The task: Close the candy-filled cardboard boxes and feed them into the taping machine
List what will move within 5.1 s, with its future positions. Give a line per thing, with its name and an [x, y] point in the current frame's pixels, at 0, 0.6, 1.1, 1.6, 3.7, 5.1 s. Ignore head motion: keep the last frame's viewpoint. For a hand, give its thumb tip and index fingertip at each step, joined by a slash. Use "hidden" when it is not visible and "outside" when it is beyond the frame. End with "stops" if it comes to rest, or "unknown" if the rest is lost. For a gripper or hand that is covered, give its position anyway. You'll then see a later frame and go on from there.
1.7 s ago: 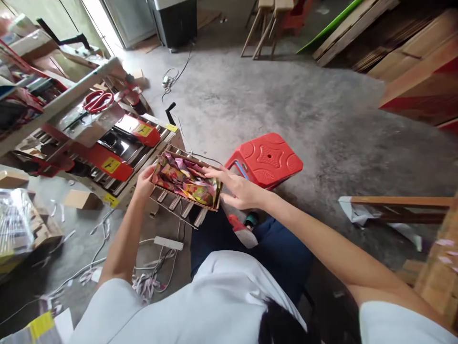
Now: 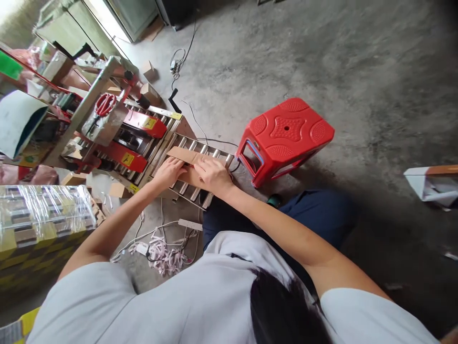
left hand: [186, 169]/[187, 167] [194, 182]/[205, 152] unknown
right hand: [200, 173]/[194, 165] [204, 183]/[210, 161] [247, 197]/[247, 181] outside [205, 150]/[201, 152] [188, 164]/[174, 154]

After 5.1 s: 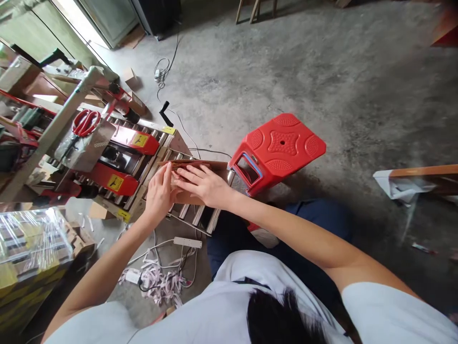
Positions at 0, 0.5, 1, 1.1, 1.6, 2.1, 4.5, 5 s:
candy-filled cardboard box: [195, 183] [196, 181] [193, 180] [191, 183] [193, 185] [185, 183] hidden hidden
left hand: [179, 187]/[172, 164] [183, 188]/[191, 171] [184, 189]/[188, 179] [184, 188]/[186, 177] [188, 205]/[192, 169] [174, 198]/[178, 172] unknown
right hand: [194, 192]/[177, 181] [197, 180]/[193, 183] [193, 175]/[191, 153] [194, 181]/[193, 160] [200, 205]/[197, 167] [190, 206]/[185, 179] unknown

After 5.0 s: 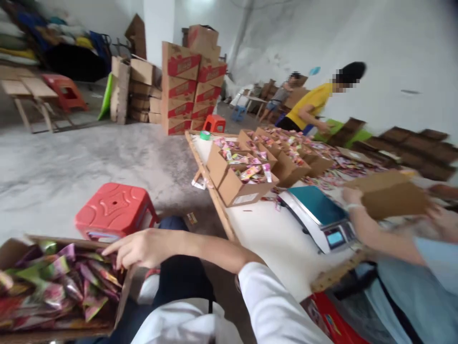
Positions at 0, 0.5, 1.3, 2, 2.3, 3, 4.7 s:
candy-filled cardboard box: [63, 289] outside outside outside outside outside hidden
right hand: [140, 265]/[144, 272] outside outside outside outside outside [130, 281]/[125, 276]

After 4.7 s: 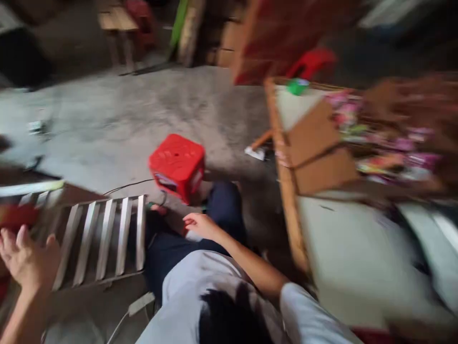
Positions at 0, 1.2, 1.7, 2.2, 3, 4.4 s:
candy-filled cardboard box: [351, 170] [392, 192] [238, 229] [60, 273] [62, 266] [67, 264]
left hand: [93, 222]/[70, 204] [293, 175]/[302, 187] unknown
right hand: [188, 226]/[185, 220] [443, 196]/[443, 212] unknown

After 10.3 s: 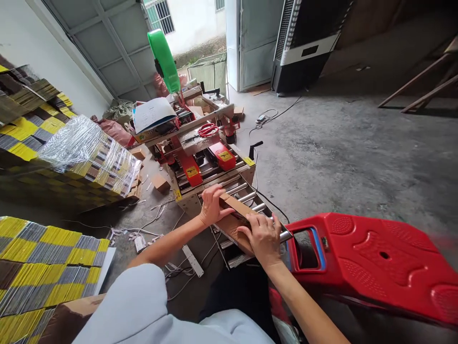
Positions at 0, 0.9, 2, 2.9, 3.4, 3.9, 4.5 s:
candy-filled cardboard box: [240, 220] [229, 194] hidden hidden hidden hidden hidden
candy-filled cardboard box: hidden hidden hidden hidden hidden [280, 237] [257, 205]
left hand: [235, 209]/[229, 194] [226, 222]/[241, 194] [328, 330]/[346, 311] unknown
right hand: [238, 223]/[247, 215] [227, 219]/[240, 198] outside/[307, 342] unknown

